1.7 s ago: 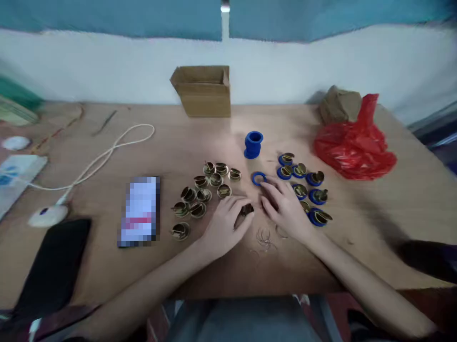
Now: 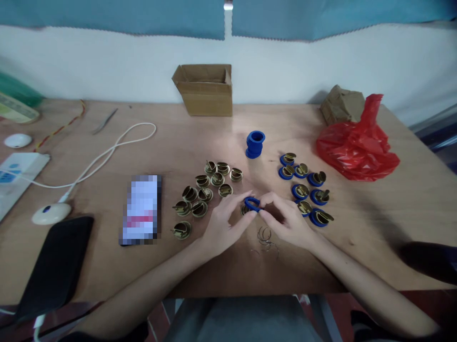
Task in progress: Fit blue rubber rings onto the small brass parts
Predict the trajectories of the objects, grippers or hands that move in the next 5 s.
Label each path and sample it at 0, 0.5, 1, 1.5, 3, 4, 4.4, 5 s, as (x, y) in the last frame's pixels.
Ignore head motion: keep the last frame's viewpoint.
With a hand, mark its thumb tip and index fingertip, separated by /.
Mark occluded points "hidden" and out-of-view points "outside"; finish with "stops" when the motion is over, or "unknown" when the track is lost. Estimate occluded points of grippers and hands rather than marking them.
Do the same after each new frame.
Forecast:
left hand: (253, 212)/(255, 193) (251, 211)/(250, 187) (250, 211)/(254, 193) (252, 215)/(258, 197) (253, 217)/(262, 204) (251, 218)/(252, 197) (250, 215)/(253, 199) (252, 217)/(257, 205)
right hand: (260, 212)/(261, 211) (259, 213)/(261, 201) (259, 214)/(256, 196) (260, 216)/(256, 196) (260, 216)/(261, 205) (260, 218)/(259, 201) (260, 215)/(259, 204) (261, 216)/(261, 209)

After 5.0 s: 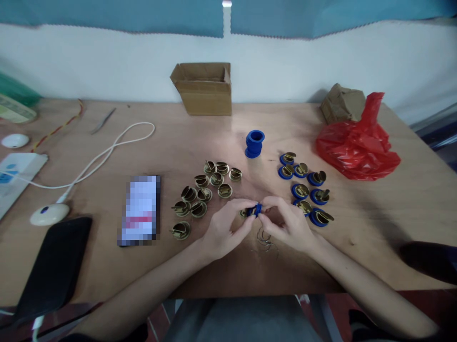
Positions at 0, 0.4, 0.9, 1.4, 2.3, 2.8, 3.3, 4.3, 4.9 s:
left hand: (251, 217)/(257, 205) (251, 216)/(256, 205) (250, 217)/(257, 215) (252, 218)/(257, 217) (252, 217)/(259, 216) (252, 217)/(259, 216) (252, 217)/(259, 216) (252, 218)/(259, 208) (252, 218)/(255, 206)

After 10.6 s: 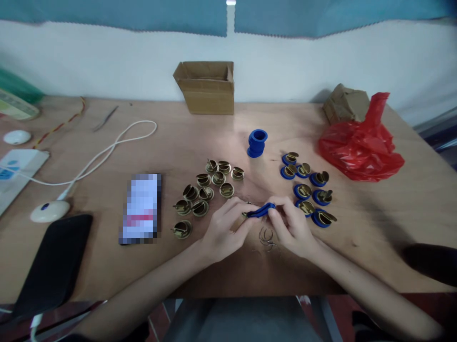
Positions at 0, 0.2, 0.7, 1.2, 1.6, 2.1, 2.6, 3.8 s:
left hand: (256, 216)/(262, 212) (256, 217)/(261, 212) (255, 215)/(261, 212) (254, 217)/(259, 212) (250, 213)/(257, 209) (246, 212)/(256, 209) (246, 210)/(254, 210) (250, 212)/(252, 212)

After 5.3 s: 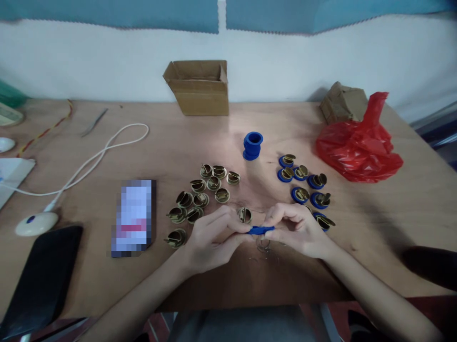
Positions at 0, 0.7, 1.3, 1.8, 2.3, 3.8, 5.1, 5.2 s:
blue rubber ring: (260, 230) (259, 227) (258, 228) (256, 226) (256, 227) (260, 242) stops
left hand: (250, 233)/(250, 234) (249, 228)/(250, 226) (247, 227)/(247, 228) (245, 228)/(245, 226) (243, 227)/(245, 226) (256, 244)/(255, 243) (256, 237)/(254, 239) (256, 236)/(255, 240)
right hand: (264, 236)/(268, 234) (264, 233)/(265, 229) (263, 235)/(266, 234) (263, 232)/(264, 229) (263, 232)/(261, 227) (268, 233)/(262, 243) stops

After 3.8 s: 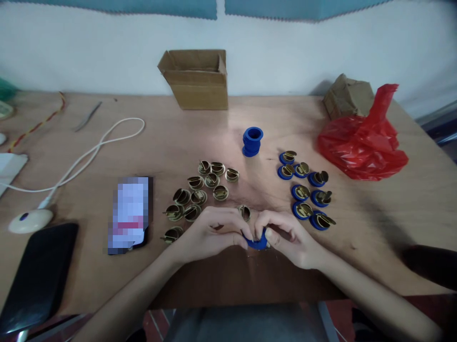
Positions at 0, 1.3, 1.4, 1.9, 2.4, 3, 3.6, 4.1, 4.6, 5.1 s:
blue rubber ring: (257, 241) (257, 238) (258, 238) (257, 238) (257, 237) (270, 199) (265, 212) (266, 213) (269, 211) (270, 207)
left hand: (253, 243)/(252, 243) (254, 236)/(252, 239) (253, 235)/(252, 239) (254, 234)/(253, 239) (252, 231)/(253, 236) (242, 211)/(247, 200) (247, 217)/(250, 206) (246, 218)/(248, 204) (243, 217)/(249, 204) (248, 220)/(249, 207)
right hand: (266, 233)/(260, 242) (265, 232)/(259, 240) (265, 232)/(259, 240) (263, 229)/(261, 238) (259, 227)/(273, 248) (275, 194)/(276, 206) (271, 208)/(271, 210) (262, 213)/(261, 214) (269, 212)/(260, 210) (266, 210)/(267, 211)

